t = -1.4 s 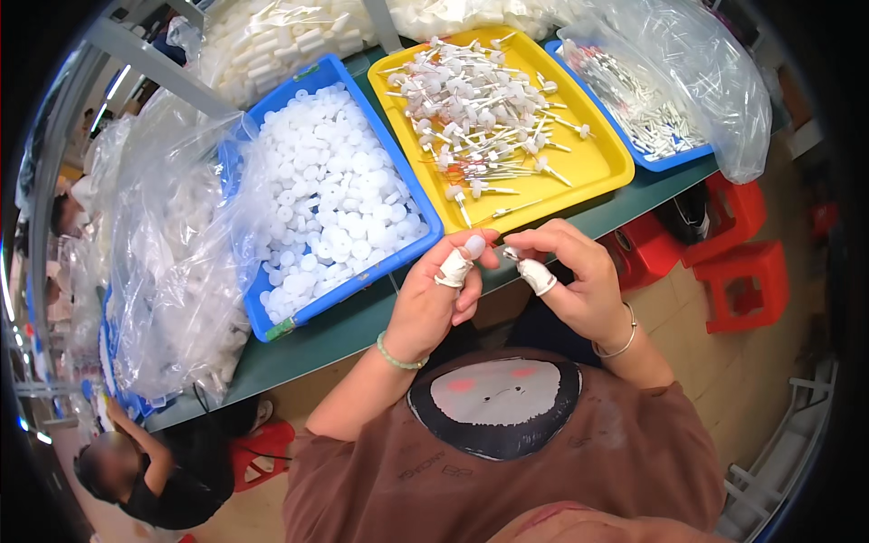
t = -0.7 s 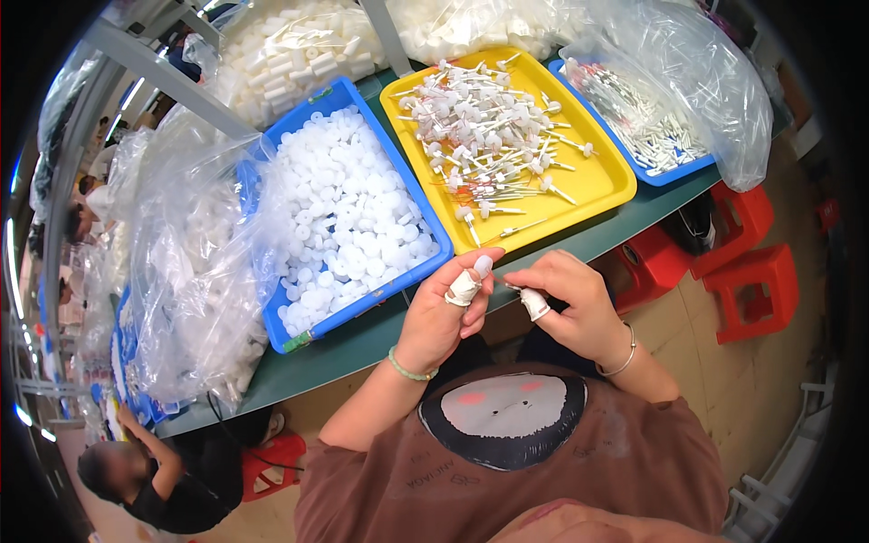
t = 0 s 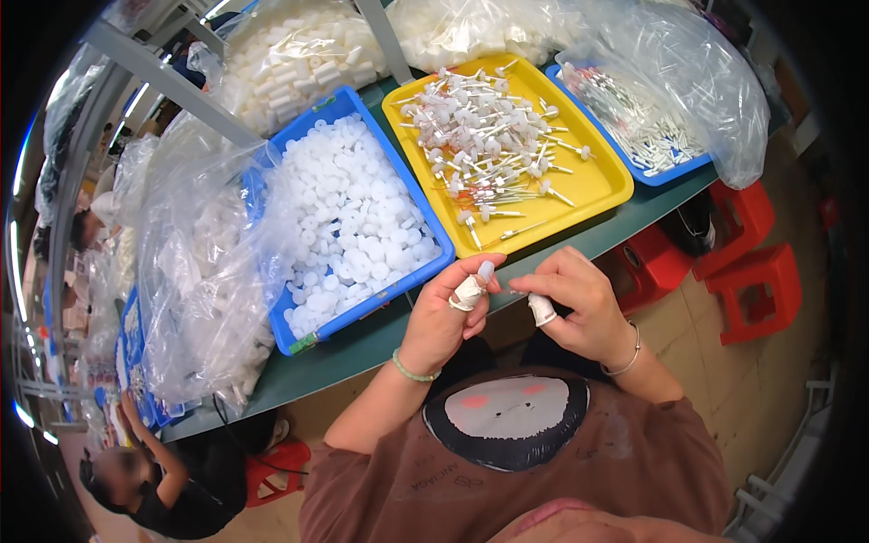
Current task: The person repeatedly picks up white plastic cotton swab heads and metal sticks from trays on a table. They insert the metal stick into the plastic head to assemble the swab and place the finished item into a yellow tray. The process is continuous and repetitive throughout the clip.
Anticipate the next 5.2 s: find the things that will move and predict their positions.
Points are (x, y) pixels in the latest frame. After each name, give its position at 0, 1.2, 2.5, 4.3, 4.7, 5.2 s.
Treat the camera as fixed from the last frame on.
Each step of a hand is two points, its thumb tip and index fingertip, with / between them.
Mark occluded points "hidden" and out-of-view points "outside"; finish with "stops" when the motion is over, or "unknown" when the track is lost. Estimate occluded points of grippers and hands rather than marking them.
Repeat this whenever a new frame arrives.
white plastic disc head: hidden (486, 275) (498, 281) (507, 267) (504, 270) (488, 279)
thin metal stick with white collar: (520, 292) (521, 284) (506, 281) (525, 267) (525, 271) (512, 280)
right hand: (539, 304)/(523, 284) (535, 295)/(524, 280) (513, 300)/(521, 290) (545, 273)/(534, 260) (553, 281)/(547, 262) (555, 292)/(548, 273)

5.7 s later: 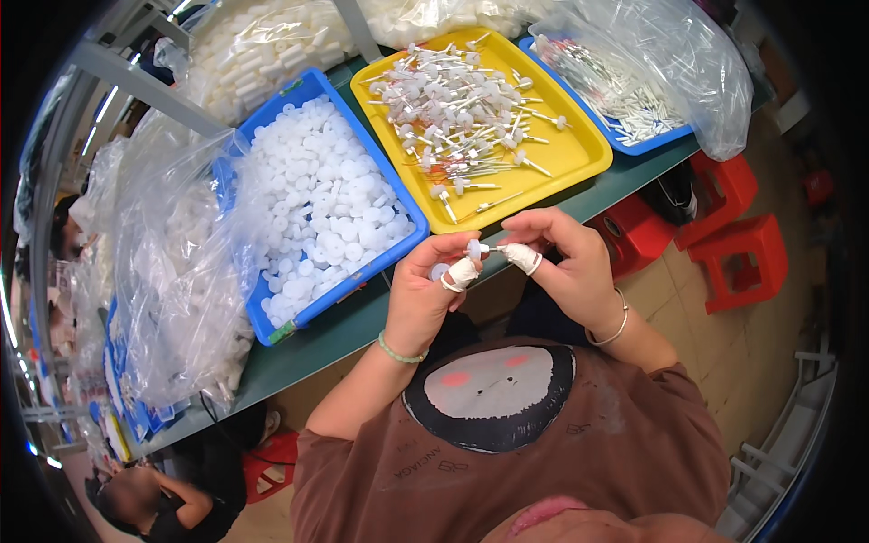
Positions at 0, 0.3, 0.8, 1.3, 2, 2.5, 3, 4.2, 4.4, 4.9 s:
white plastic disc head: hidden hidden (447, 270) (453, 255) (469, 250) (462, 240) (470, 237) (476, 249) (476, 248) (469, 246)
thin metal stick with white collar: hidden hidden hidden hidden (501, 238) (482, 248) (485, 247) (507, 253) (494, 244) (483, 248)
left hand: (471, 263)/(472, 237) (475, 267)/(477, 234) (451, 270)/(467, 257) (447, 249)/(477, 231) (457, 253)/(473, 223) (449, 244)/(471, 222) (459, 252)/(471, 226) (474, 267)/(469, 242) (473, 266)/(468, 241) (463, 259)/(467, 233)
right hand: (514, 257)/(511, 229) (512, 257)/(505, 237) (513, 137)/(499, 119) (495, 153)/(477, 144) (510, 252)/(508, 232) (494, 258)/(493, 242) (502, 254)/(501, 236) (505, 267)/(506, 251) (512, 255)/(509, 242) (500, 265)/(496, 248)

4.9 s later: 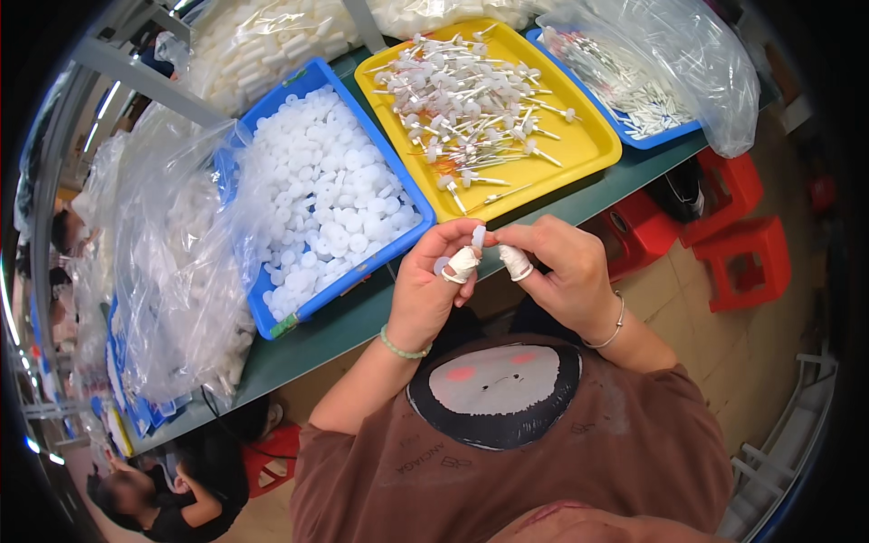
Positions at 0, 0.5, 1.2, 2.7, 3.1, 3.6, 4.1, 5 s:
right hand: (510, 258)/(506, 240) (504, 257)/(507, 241) (509, 258)/(511, 239) (624, 122)/(620, 114) (654, 118)/(642, 99) (643, 119)/(634, 106) (639, 125)/(628, 112) (539, 255)/(531, 238)

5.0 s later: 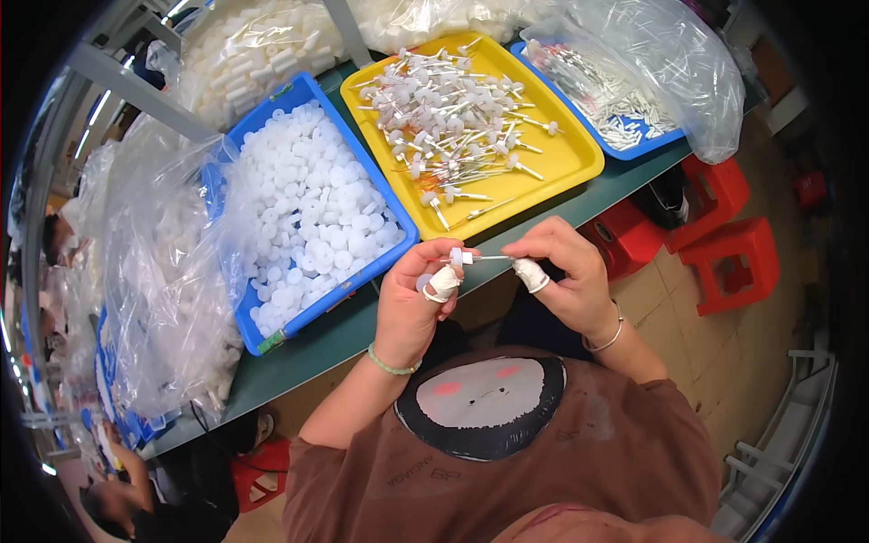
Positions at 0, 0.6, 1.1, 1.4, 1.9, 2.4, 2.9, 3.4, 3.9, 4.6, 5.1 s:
white plastic disc head: hidden hidden (445, 279) (449, 273) (456, 263) (449, 251) (454, 243) (463, 253) (469, 263) (455, 267) (459, 260)
thin metal stick with white collar: hidden hidden hidden hidden (488, 208) (496, 266) (488, 262) (493, 260) (483, 265) (476, 262) (480, 256)
white plastic sleeve: (511, 257) (489, 258) hidden hidden hidden hidden hidden hidden hidden hidden hidden
left hand: (455, 267)/(459, 248) (463, 270)/(463, 247) (448, 294)/(463, 264) (448, 267)/(472, 254) (450, 266)/(463, 235) (445, 252)/(461, 229) (441, 252)/(457, 220) (457, 267)/(466, 236) (464, 279)/(470, 248) (458, 278)/(455, 253) (456, 266)/(461, 248)
right hand: (522, 269)/(514, 253) (501, 267)/(495, 255) (502, 147)/(483, 132) (495, 163)/(480, 151) (508, 221)/(496, 205) (508, 283)/(505, 259) (504, 275)/(498, 252) (512, 269)/(508, 251) (492, 273)/(495, 261) (611, 154)/(601, 132) (631, 127)/(629, 116)

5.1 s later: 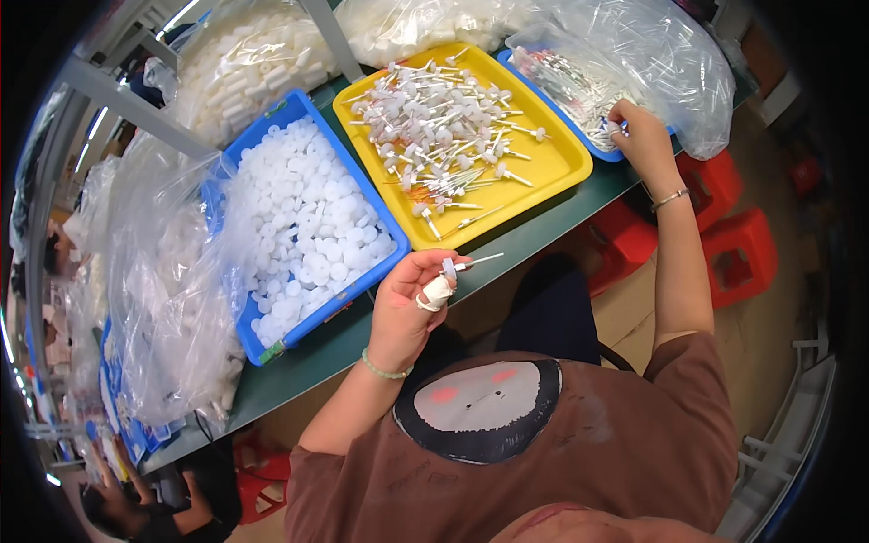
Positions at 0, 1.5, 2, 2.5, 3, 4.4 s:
white plastic disc head: hidden hidden (444, 298) (447, 273) (445, 270) (463, 270)
white plastic sleeve: (608, 122) (480, 267) hidden hidden hidden hidden
left hand: (446, 274)/(451, 257) (456, 285)/(455, 248) (439, 315)/(447, 280) (425, 270)/(454, 251) (438, 272)/(452, 241) (458, 282)/(463, 256)
right hand: (617, 127)/(614, 116) (488, 277)/(490, 267) (484, 172)/(466, 158) (465, 165)/(453, 156) (495, 262)/(476, 243) (488, 284)/(486, 259)

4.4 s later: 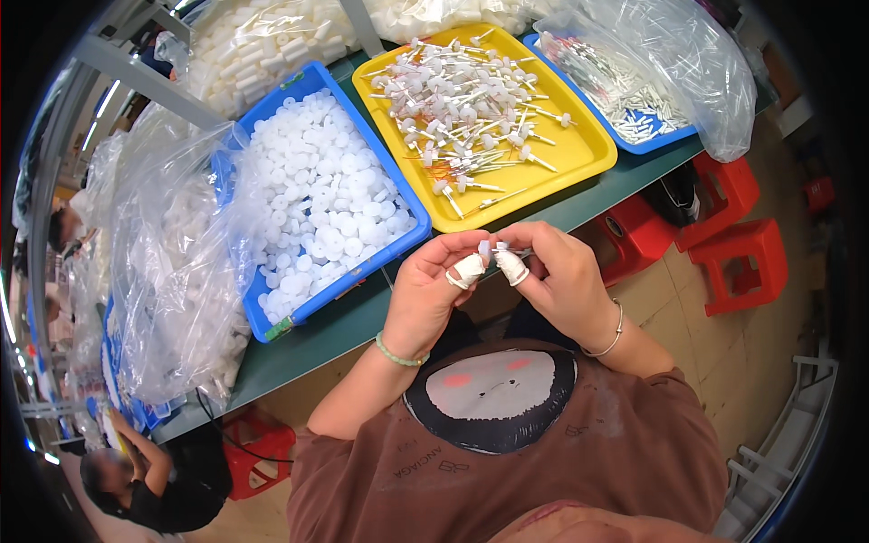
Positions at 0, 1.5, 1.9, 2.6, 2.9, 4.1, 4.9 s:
white plastic sleeve: hidden hidden (613, 121) (529, 243) (515, 247) hidden hidden
right hand: (510, 267)/(509, 241) (630, 127)/(618, 117) (627, 124)/(620, 114) (539, 253)/(533, 237) (537, 254)/(530, 238) (491, 166)/(473, 154) (510, 232)/(507, 212)

